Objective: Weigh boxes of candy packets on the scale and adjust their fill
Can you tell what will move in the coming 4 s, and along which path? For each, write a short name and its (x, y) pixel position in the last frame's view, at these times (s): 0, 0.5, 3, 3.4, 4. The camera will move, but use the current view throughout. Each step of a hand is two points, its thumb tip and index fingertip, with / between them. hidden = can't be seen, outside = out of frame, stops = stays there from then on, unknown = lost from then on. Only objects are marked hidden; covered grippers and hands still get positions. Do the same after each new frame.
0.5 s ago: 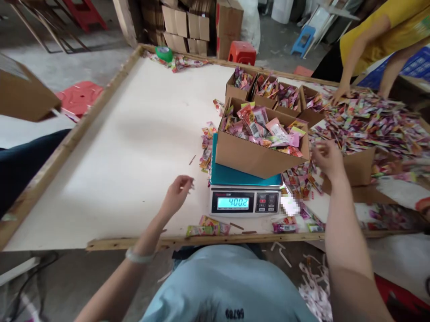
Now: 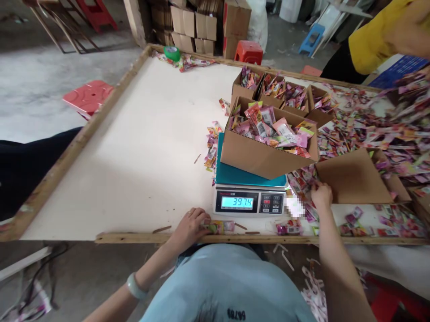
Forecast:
cardboard box of candy packets: (355, 177) (355, 177) (346, 169) (255, 140) (267, 140)
small pink candy packet: (314, 184) (305, 111) hidden hidden hidden
left hand: (209, 230)/(209, 222) (199, 211)/(202, 208) unknown
right hand: (314, 184)/(313, 183) (343, 101)/(344, 81) (398, 189)/(379, 179) (311, 117)/(299, 112) (297, 168)/(305, 163)

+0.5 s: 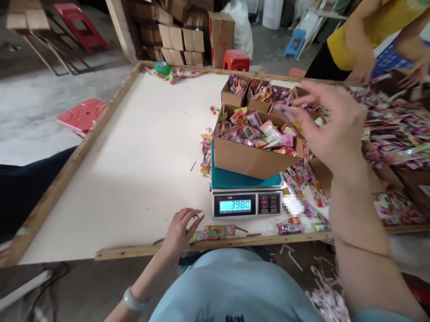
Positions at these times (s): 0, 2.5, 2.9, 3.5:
cardboard box of candy packets: (373, 177) (338, 162) (248, 142) (261, 141)
right hand: (315, 102)/(315, 83) (387, 177)/(370, 170) (293, 117)/(284, 113) (292, 166)/(300, 160)

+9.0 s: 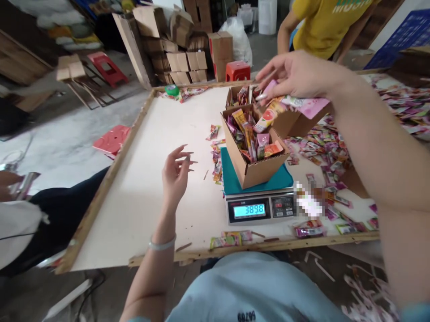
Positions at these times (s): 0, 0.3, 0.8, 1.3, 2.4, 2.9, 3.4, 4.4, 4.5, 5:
cardboard box of candy packets: (254, 145) (254, 145) (254, 145) (254, 145) (163, 189) (157, 189) stops
cardboard box of candy packets: (353, 179) (353, 179) (353, 179) (353, 179) (353, 179) (381, 165) (370, 157) (252, 151) (254, 151) (258, 145)
handful of pink and orange candy packets: (296, 105) (304, 102) (325, 95) (266, 126) hidden hidden hidden hidden hidden hidden

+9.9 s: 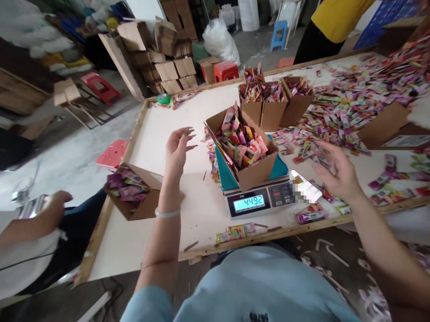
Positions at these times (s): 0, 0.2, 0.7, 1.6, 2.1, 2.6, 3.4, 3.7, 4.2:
cardboard box of candy packets: (242, 146) (242, 146) (239, 149) (247, 143) (246, 141) (246, 141) (245, 141) (246, 142) (168, 195)
bunch of candy packets: hidden hidden hidden (243, 133) (260, 95) (321, 77) hidden hidden hidden
bunch of candy packets: hidden hidden hidden hidden hidden hidden (223, 128) (228, 115) (279, 64)
left hand: (188, 131)/(189, 131) (192, 131)/(192, 129) (208, 117)/(209, 109) (208, 135)/(198, 114) (200, 133)/(191, 114) (200, 135)/(193, 119) (207, 135)/(193, 118) (207, 134)/(183, 118) (198, 126)/(181, 108)
right hand: (309, 165)/(313, 141) (305, 165)/(308, 144) (254, 150)/(255, 115) (244, 134)/(247, 137) (263, 92)/(265, 92) (321, 82)/(322, 74) (216, 144)/(221, 137) (224, 126)/(226, 125) (275, 63)/(281, 63)

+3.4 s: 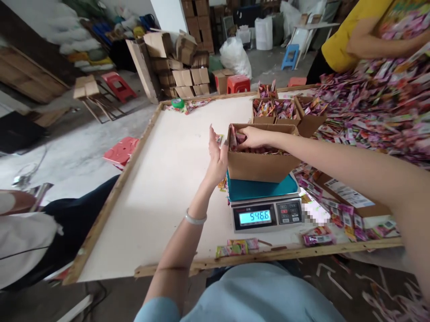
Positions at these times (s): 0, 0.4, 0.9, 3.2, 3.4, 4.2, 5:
cardboard box of candy packets: (262, 154) (264, 155) (180, 199) (180, 199) (180, 199) (180, 199) hidden
labelled cardboard box of candy packets: (349, 192) (349, 192) (349, 192) (367, 177) (380, 184) (264, 161) (267, 163)
bunch of candy packets: (239, 138) (246, 126) (307, 86) hidden hidden hidden hidden
left hand: (224, 144)/(212, 125) (225, 143)/(203, 125) (218, 134)/(203, 115) unknown
right hand: (230, 153)/(235, 146) (241, 136)/(243, 136) (304, 85)/(309, 85) (384, 179)/(389, 186) (418, 201)/(412, 211) (282, 165)/(285, 155) (291, 136)/(291, 127)

